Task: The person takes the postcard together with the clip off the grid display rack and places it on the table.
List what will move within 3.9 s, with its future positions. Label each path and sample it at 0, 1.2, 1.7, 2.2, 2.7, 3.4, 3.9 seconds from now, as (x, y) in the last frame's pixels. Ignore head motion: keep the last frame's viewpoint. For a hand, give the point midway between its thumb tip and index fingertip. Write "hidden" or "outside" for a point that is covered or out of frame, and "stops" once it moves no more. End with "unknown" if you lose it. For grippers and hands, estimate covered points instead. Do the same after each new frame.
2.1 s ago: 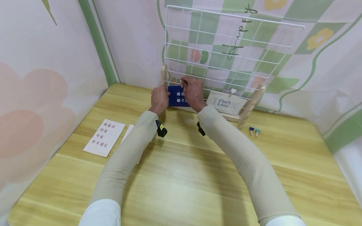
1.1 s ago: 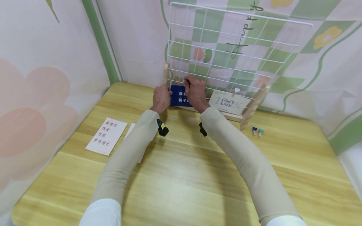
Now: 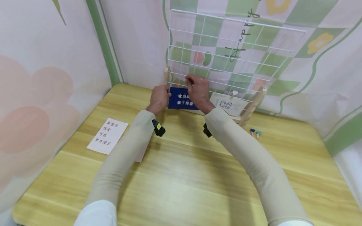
dark blue postcard: (186, 99) (183, 106) (182, 108) (183, 111) (183, 115) (183, 118) (181, 119)
white heart clip: (187, 81) (198, 90) (204, 93) (211, 98) (215, 103) (230, 107) (243, 113)
left hand: (178, 95) (174, 101) (174, 104) (174, 106) (175, 110) (173, 112) (172, 114)
right hand: (193, 79) (205, 88) (212, 91) (219, 95) (224, 99) (239, 105) (253, 110)

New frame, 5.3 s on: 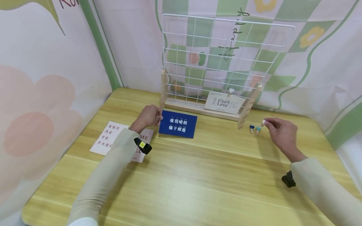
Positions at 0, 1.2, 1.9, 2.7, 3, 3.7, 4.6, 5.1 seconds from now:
dark blue postcard: (178, 124) (176, 128) (176, 132) (175, 137) stops
white heart clip: (263, 123) (264, 130) stops
left hand: (169, 119) (166, 123) (167, 127) (166, 131) (166, 132) (165, 132) (170, 124) (175, 121)
right hand: (273, 120) (273, 128) (272, 129) (271, 130) (271, 130) (271, 130) (276, 123) (273, 114)

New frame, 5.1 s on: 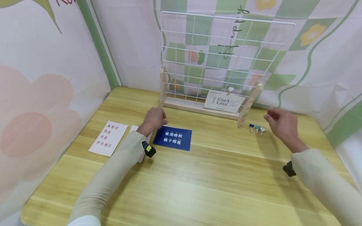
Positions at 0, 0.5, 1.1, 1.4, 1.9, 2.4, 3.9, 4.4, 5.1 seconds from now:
left hand: (175, 120) (180, 118) (184, 117) (187, 117) (191, 114) (196, 114) (205, 109) (207, 108) (211, 103)
right hand: (273, 113) (269, 108) (261, 105) (255, 104) (250, 102) (246, 98) (239, 90) stops

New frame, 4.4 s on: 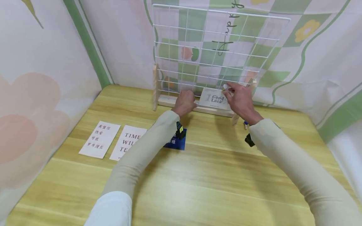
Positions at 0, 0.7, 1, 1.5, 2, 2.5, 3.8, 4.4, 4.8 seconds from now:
white Good Luck postcard: (218, 99) (220, 99) (219, 100) (219, 100) (219, 100) (219, 100) (213, 102) (206, 104) (201, 105)
white heart clip: (225, 87) (226, 87) (225, 88) (225, 88) (225, 89) (225, 89) (226, 91) (226, 93) (229, 95)
left hand: (201, 106) (206, 101) (207, 101) (210, 97) (208, 98) (207, 97) (201, 100) (195, 103) (190, 103)
right hand: (232, 87) (232, 86) (233, 86) (234, 85) (234, 85) (234, 85) (236, 87) (236, 89) (239, 91)

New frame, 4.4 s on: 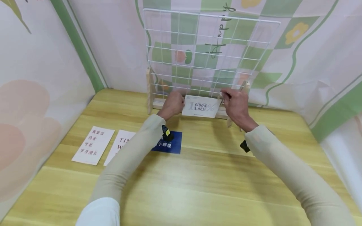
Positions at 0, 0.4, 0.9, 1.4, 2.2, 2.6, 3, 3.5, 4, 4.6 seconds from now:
white Good Luck postcard: (201, 107) (195, 107) (188, 108) (184, 110) (173, 115) (171, 116) (168, 118) (166, 121) (165, 125) (164, 132)
white heart clip: (221, 95) (223, 97) (230, 100) (239, 105) (262, 114) (268, 118) (268, 121) (267, 124) (266, 126) (263, 127)
left hand: (190, 106) (185, 106) (176, 108) (171, 110) (163, 114) (161, 114) (158, 116) (154, 120) (152, 126) (151, 133)
right hand: (230, 91) (233, 93) (239, 97) (248, 102) (272, 110) (278, 116) (278, 119) (277, 122) (275, 124) (273, 124)

